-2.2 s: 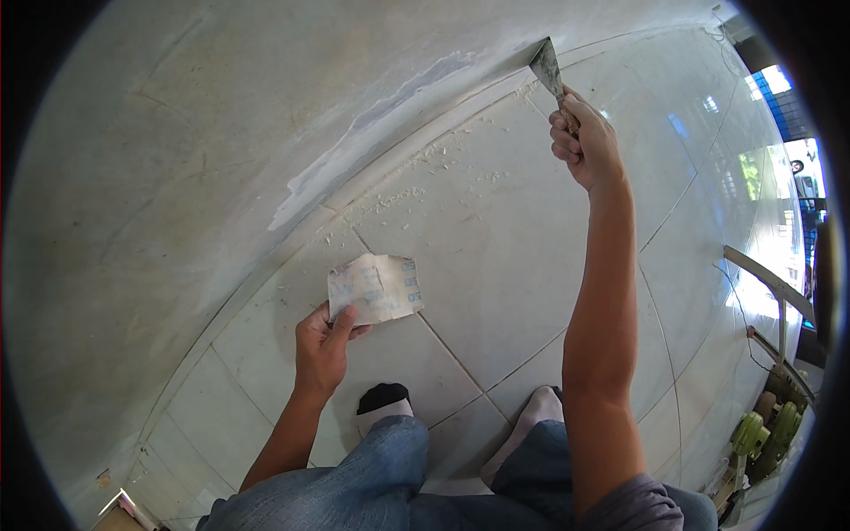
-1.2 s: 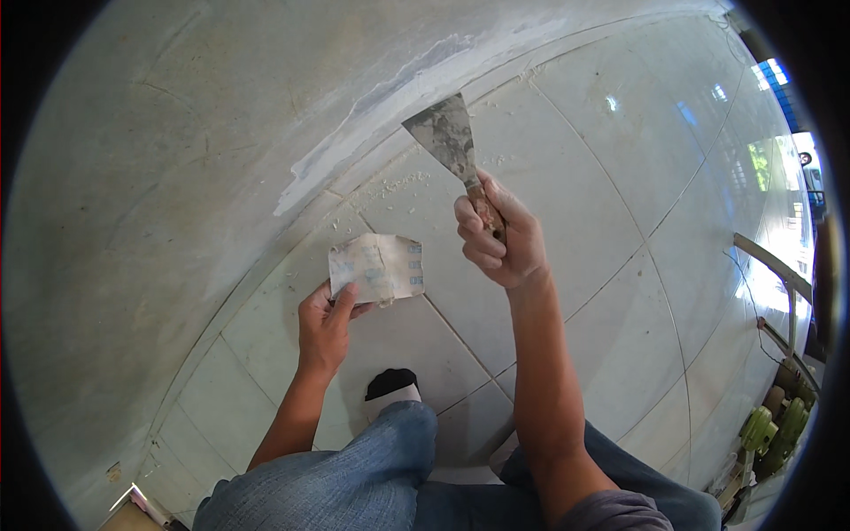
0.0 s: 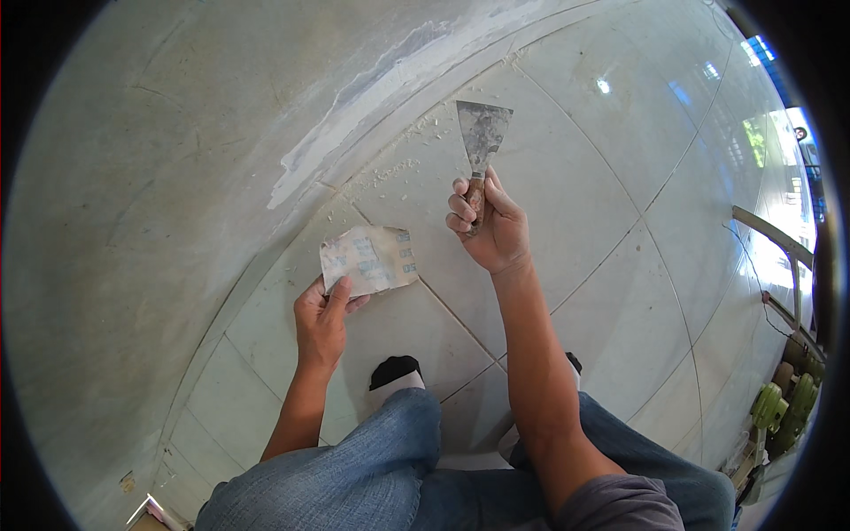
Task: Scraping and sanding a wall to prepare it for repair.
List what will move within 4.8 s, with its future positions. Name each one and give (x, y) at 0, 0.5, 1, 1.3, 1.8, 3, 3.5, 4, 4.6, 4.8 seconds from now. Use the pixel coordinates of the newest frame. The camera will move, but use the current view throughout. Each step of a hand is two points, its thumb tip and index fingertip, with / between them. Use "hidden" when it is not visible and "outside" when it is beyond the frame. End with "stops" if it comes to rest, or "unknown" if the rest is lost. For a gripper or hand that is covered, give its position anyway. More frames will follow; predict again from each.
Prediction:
metal putty knife with wooden handle: (479, 159) (485, 132) (458, 85) (409, 100) (375, 128) (329, 223) (696, 149) outside outside outside
worn piece of sandpaper: (369, 260) (370, 260) (371, 261) (369, 261) (366, 260) (347, 260) (304, 348) outside outside outside
right hand: (492, 181)/(480, 170) (493, 144)/(489, 123) (469, 106)/(461, 84) (422, 147)/(415, 118) (400, 182)/(394, 146) (382, 255)/(352, 227) (690, 174)/(695, 164) outside outside/(663, 525) outside

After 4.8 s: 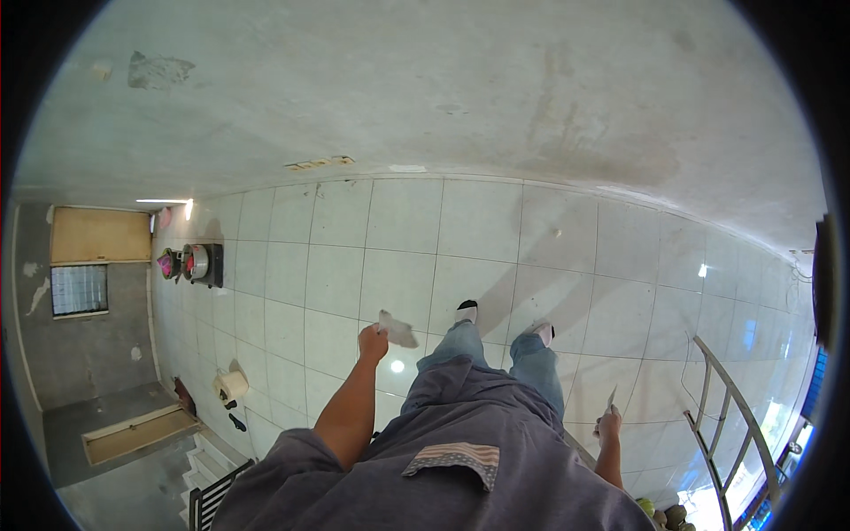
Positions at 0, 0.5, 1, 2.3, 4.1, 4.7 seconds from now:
metal putty knife with wooden handle: (611, 401) (573, 375) hidden hidden (498, 368) (498, 382)
worn piece of sandpaper: (397, 329) (358, 319) (347, 307) hidden (310, 351) (313, 378)
left hand: (387, 328)/(386, 329) (351, 315)/(352, 316) (347, 304)/(347, 304) (304, 307)/(304, 309) (300, 355)/(302, 359) (304, 387)/(308, 386)
right hand: (609, 410)/(612, 403) (565, 390)/(571, 384) (537, 385)/(538, 386) (467, 347)/(466, 349) (491, 375)/(502, 367) (488, 385)/(498, 373)

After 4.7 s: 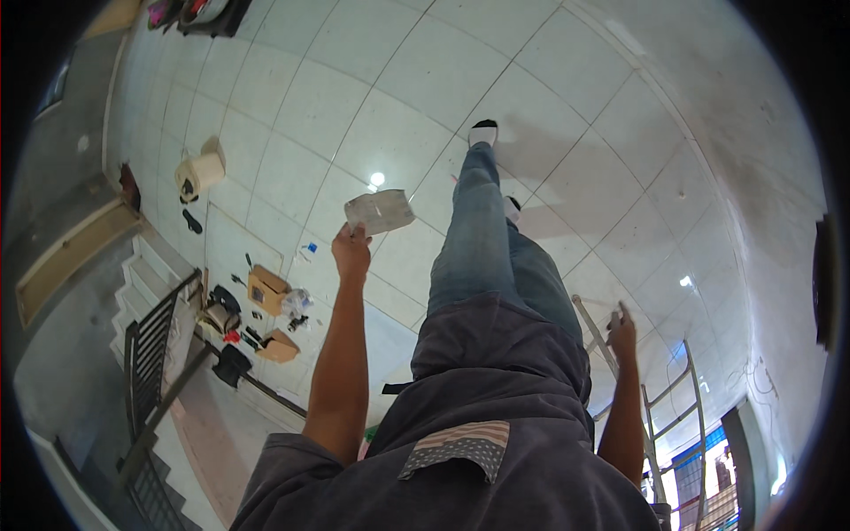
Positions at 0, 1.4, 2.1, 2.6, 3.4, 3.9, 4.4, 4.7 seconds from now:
metal putty knife with wooden handle: (620, 313) (496, 157) (350, 239) (636, 219) (622, 266) (611, 293) (535, 325) (540, 303)
worn piece of sandpaper: (380, 212) (425, 245) (366, 275) (330, 294) (308, 233) (332, 178) (364, 79) (414, 29)
thin red stick: hidden (439, 182) (313, 246) (278, 269) hidden hidden hidden hidden
left hand: (361, 224)/(365, 221) (421, 256)/(427, 255) (445, 269)/(447, 270) (329, 302)/(334, 301) (299, 239)/(304, 239) (314, 182)/(315, 184) (350, 78)/(350, 80) (402, 25)/(399, 29)
right hand: (614, 313)/(618, 301) (495, 175)/(504, 174) (362, 245)/(361, 238) (625, 231)/(639, 224) (541, 326)/(537, 322) (611, 296)/(613, 285) (532, 328)/(531, 322) (535, 307)/(535, 303)

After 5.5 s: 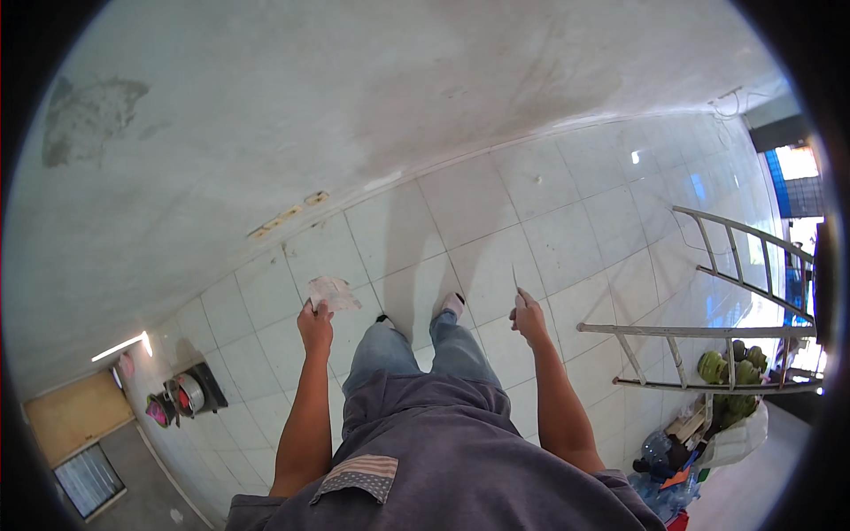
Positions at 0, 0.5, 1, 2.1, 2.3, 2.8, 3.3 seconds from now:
metal putty knife with wooden handle: (517, 287) (442, 237) hidden hidden hidden hidden hidden
worn piece of sandpaper: (332, 295) (417, 231) hidden hidden hidden hidden hidden
left hand: (324, 302)/(325, 298) (407, 242)/(410, 243) (404, 200)/(409, 205) (365, 202)/(372, 209) (364, 208)/(369, 215) (373, 224)/(369, 232) (377, 219)/(381, 228)
right hand: (519, 296)/(517, 289) (440, 245)/(442, 227) (396, 210)/(403, 195) (399, 221)/(395, 206) (402, 230)/(398, 215) (414, 229)/(402, 219) (421, 236)/(426, 230)

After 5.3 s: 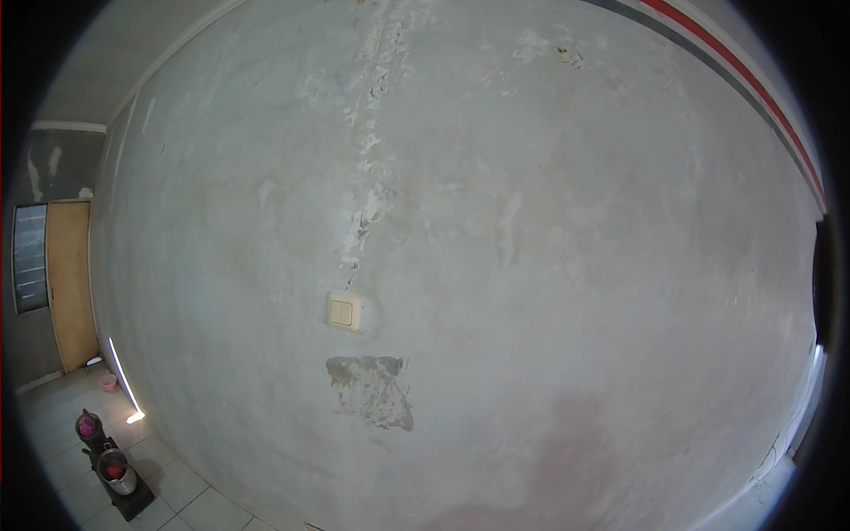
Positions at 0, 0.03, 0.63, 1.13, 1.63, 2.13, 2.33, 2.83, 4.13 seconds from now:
metal putty knife with wooden handle: hidden hidden outside outside (339, 350) (357, 238) (376, 240) (393, 218) (324, 480)
left hand: outside outside outside outside (337, 371)/(323, 333) (358, 259)/(343, 212) (373, 261)/(364, 213) (383, 243)/(383, 193) (320, 492)/(312, 499)

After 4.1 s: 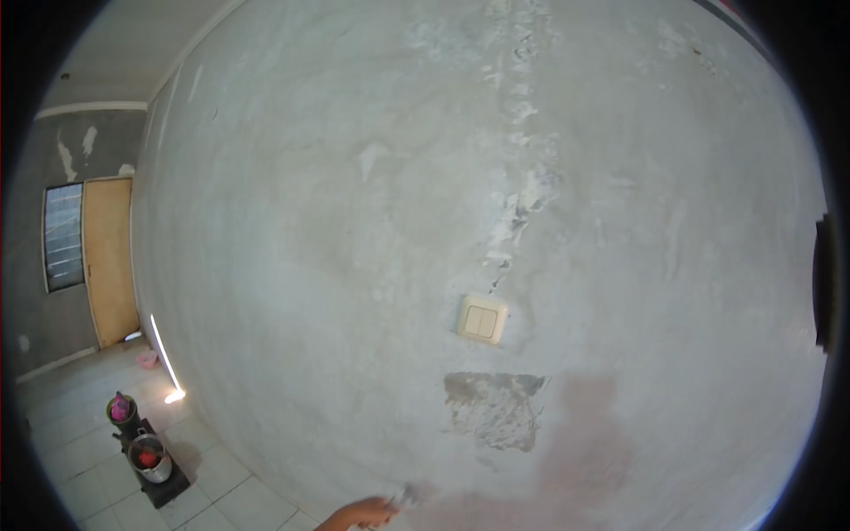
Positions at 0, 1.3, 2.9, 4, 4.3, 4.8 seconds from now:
metal putty knife with wooden handle: (401, 500) hidden outside outside outside outside
left hand: (397, 514)/(385, 521) (387, 507)/(388, 510) outside outside outside outside

